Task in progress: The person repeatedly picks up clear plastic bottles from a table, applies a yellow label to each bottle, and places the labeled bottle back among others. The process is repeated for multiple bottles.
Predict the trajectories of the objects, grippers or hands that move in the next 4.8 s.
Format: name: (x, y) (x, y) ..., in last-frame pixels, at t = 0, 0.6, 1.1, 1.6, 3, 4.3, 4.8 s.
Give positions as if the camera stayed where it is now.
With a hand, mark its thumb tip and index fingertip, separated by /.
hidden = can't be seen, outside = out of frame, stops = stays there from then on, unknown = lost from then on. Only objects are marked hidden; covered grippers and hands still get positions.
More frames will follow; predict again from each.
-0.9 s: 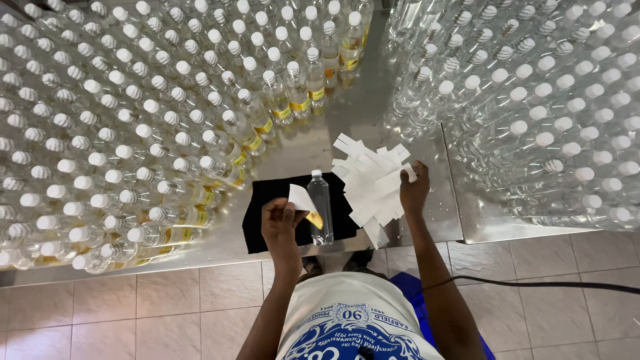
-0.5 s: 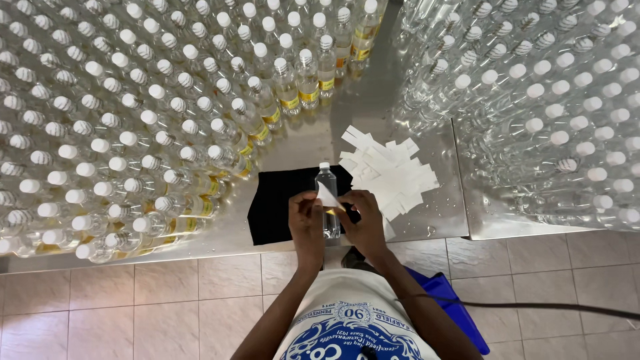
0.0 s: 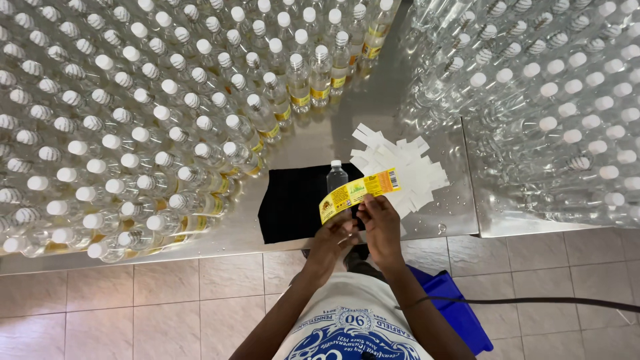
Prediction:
clear plastic bottle with white cap: (339, 194) (339, 194) (339, 194) (339, 194) (339, 194) (294, 218) (263, 214)
yellow label: (358, 192) (343, 214) (341, 215) (340, 215) (338, 215) (324, 220) (283, 218)
left hand: (350, 225)/(351, 214) (333, 216)/(330, 221) (334, 214)/(328, 225) (333, 214)/(328, 225) (334, 220)/(329, 224) (331, 237)/(318, 212) (286, 229)/(266, 213)
right hand: (367, 195)/(369, 201) (355, 216)/(356, 222) (354, 218)/(354, 219) (353, 218)/(354, 219) (343, 221)/(357, 218) (316, 244)/(325, 212) (311, 233)/(308, 196)

